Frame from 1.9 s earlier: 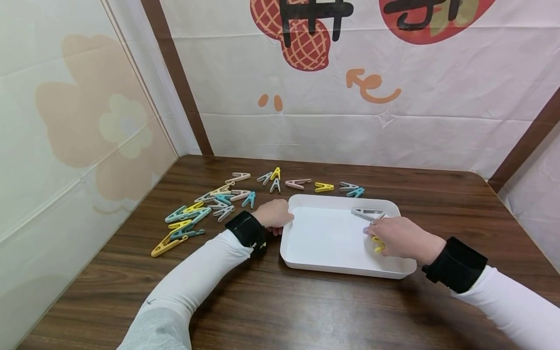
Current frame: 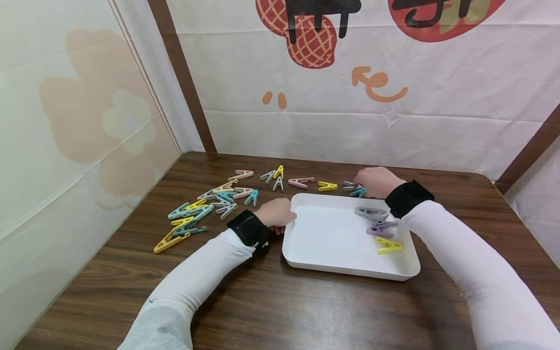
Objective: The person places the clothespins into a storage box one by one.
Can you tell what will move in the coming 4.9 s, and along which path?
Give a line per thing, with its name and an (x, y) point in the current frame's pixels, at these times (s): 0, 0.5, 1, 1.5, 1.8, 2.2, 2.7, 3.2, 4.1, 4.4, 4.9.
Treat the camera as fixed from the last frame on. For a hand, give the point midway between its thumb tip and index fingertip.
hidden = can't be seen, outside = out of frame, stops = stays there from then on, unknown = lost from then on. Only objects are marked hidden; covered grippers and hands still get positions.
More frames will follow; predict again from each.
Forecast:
turquoise clothespin: (359, 193) (355, 194) (353, 193) (369, 179) (380, 180) (393, 199) (364, 212) (355, 219) (364, 222) stops
right hand: (349, 192) (344, 192) (344, 192) (356, 187) (367, 187) (375, 205) (348, 217) (342, 222) (342, 213) (343, 200) (350, 176)

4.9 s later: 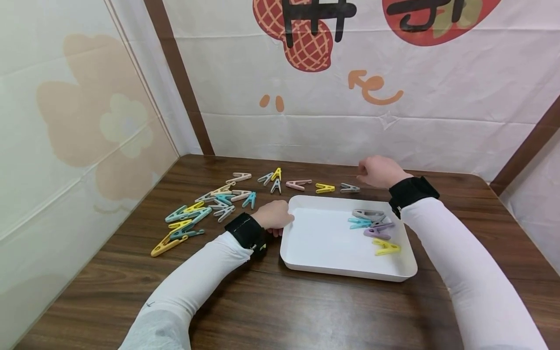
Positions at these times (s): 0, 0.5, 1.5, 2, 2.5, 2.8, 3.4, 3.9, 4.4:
small gray clothespin: (350, 188) (342, 188) hidden hidden hidden hidden hidden (332, 210) (340, 212)
right hand: (347, 177) (330, 183) (336, 184) (344, 176) (337, 189) (325, 206) (324, 215) (322, 217) (319, 213)

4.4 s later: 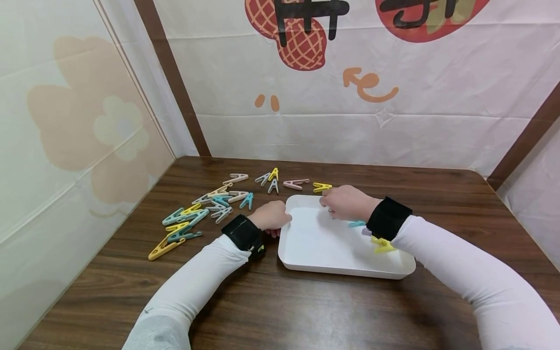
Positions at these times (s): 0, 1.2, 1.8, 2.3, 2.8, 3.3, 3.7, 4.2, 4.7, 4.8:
yellow clothespin: (322, 187) (322, 187) (316, 188) hidden hidden hidden (349, 204) (349, 223) (350, 228) (351, 229)
right hand: (316, 213) (303, 187) (305, 188) (308, 185) (319, 177) (327, 188) (331, 211) (333, 230) (339, 234) (339, 234)

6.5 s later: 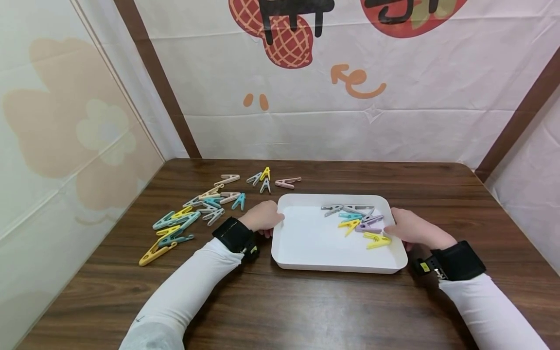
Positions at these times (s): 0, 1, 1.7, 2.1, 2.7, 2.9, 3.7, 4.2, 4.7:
large mint green clothespin: (164, 221) (164, 221) (164, 221) (164, 221) (172, 213) (173, 212) (200, 192) (273, 190) (299, 196)
left hand: (268, 219) (256, 209) (175, 201) (155, 215) (162, 215) (161, 216) (193, 196) (261, 193) (288, 198)

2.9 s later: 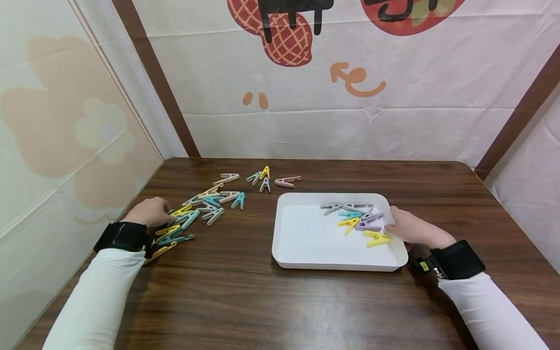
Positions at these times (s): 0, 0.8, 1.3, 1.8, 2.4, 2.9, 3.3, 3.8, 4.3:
large mint green clothespin: (172, 212) (199, 191) (273, 189) (299, 195) (300, 210) (302, 211) (296, 211) stops
left hand: (160, 216) (192, 195) (260, 192) (287, 197) (286, 211) (287, 210) (282, 208) (244, 183) (182, 190)

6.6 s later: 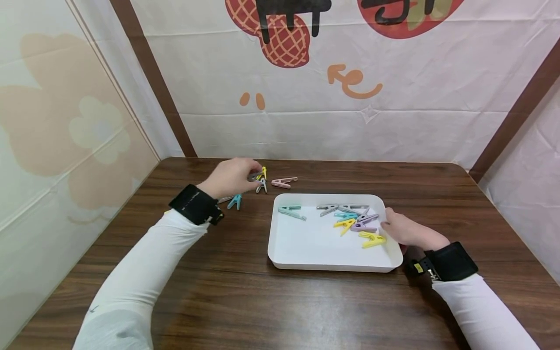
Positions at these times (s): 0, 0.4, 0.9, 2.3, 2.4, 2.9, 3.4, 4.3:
beige-gray clothespin: (256, 177) (301, 190) (314, 202) (307, 211) stops
left hand: (250, 180) (292, 193) (302, 207) (299, 208) (295, 209) (253, 204) (207, 186) (200, 192)

